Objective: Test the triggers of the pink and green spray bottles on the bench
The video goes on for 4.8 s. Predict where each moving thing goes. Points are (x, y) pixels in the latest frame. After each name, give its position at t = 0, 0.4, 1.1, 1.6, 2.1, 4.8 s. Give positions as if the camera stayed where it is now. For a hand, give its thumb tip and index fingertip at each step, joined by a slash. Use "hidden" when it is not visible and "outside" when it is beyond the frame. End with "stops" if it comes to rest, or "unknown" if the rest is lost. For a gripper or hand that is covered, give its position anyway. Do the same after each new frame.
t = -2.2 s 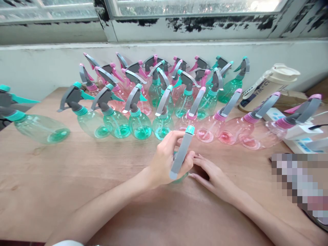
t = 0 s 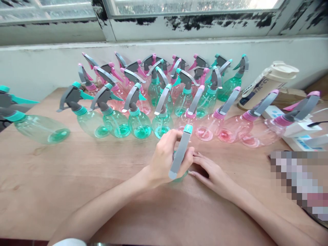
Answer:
green spray bottle: (179, 161) (180, 162) (180, 162) (180, 164) (181, 165) (32, 128)
left hand: (191, 149)/(189, 145) (191, 152)/(193, 139) (190, 152)/(193, 138) (192, 152)/(191, 149) (189, 159)/(197, 143) (28, 131)/(15, 126)

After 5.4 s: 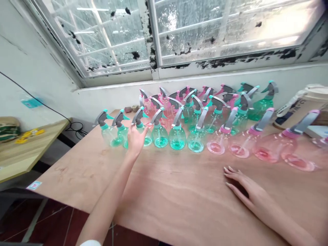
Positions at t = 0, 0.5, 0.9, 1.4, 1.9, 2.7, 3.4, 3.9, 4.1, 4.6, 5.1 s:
green spray bottle: (142, 131) (140, 146) (180, 169) (205, 164) (214, 164) stops
left hand: (147, 127)/(137, 123) (146, 144)/(136, 143) (188, 173)/(175, 163) (218, 172)/(207, 140) (224, 161)/(232, 151) (220, 155)/(227, 149) (220, 153)/(223, 146) (222, 152)/(226, 154) (223, 153)/(226, 151) stops
right hand: (230, 187)/(225, 177) (230, 187)/(224, 177) (233, 185)/(226, 175) (241, 179)/(235, 169) (234, 174)/(229, 165) (238, 176)/(232, 165) (239, 176)/(232, 166) stops

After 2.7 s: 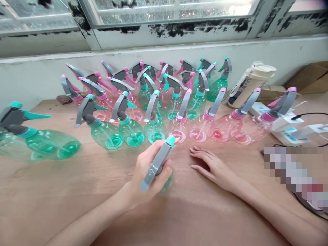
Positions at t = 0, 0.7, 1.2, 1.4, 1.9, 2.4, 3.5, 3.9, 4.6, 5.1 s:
left hand: (169, 161)/(176, 151) (169, 158)/(173, 147) (170, 158)/(175, 158) (170, 159)/(175, 155) (170, 161)/(173, 155) (170, 160)/(173, 154) (167, 162)/(174, 152) (167, 161)/(173, 152) (168, 161)/(173, 153) (166, 163)/(173, 156)

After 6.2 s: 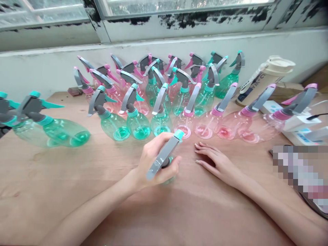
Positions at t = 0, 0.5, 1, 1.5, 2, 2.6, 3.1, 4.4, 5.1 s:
green spray bottle: (166, 162) (151, 164) (72, 153) (86, 132) (83, 125) stops
green spray bottle: (111, 120) (111, 120) (111, 120) (111, 120) (111, 120) (111, 127) (136, 174) (169, 159) (169, 158)
left hand: (178, 157)/(182, 144) (159, 162)/(156, 155) (77, 144)/(78, 141) (89, 122)/(86, 123) (76, 138)/(59, 133) (119, 126)/(105, 120) (145, 180)/(132, 169) (184, 152)/(183, 146) (179, 151)/(182, 137)

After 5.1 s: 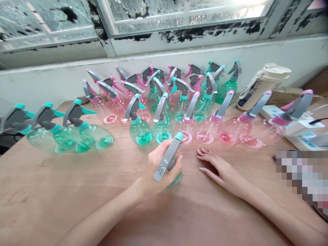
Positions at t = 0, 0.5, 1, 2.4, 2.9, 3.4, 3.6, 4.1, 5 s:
left hand: (179, 157)/(183, 143) (179, 157)/(182, 144) (177, 157)/(181, 147) (174, 160)/(181, 154) (173, 161)/(181, 149) (174, 160)/(180, 149) (174, 160)/(180, 146) (174, 159)/(181, 149) (177, 156)/(177, 141)

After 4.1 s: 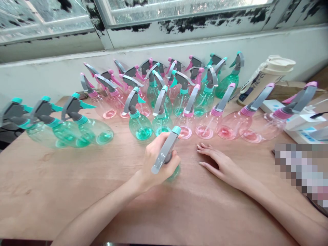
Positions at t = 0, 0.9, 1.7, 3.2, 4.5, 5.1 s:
green spray bottle: (167, 157) (167, 156) (168, 155) (113, 125) stops
green spray bottle: (138, 121) (138, 121) (138, 121) (138, 121) (136, 129) (153, 173)
left hand: (173, 152)/(180, 143) (175, 149)/(176, 135) (177, 150)/(176, 136) (117, 112)/(116, 110) (142, 130)/(131, 123) (159, 182)/(149, 167)

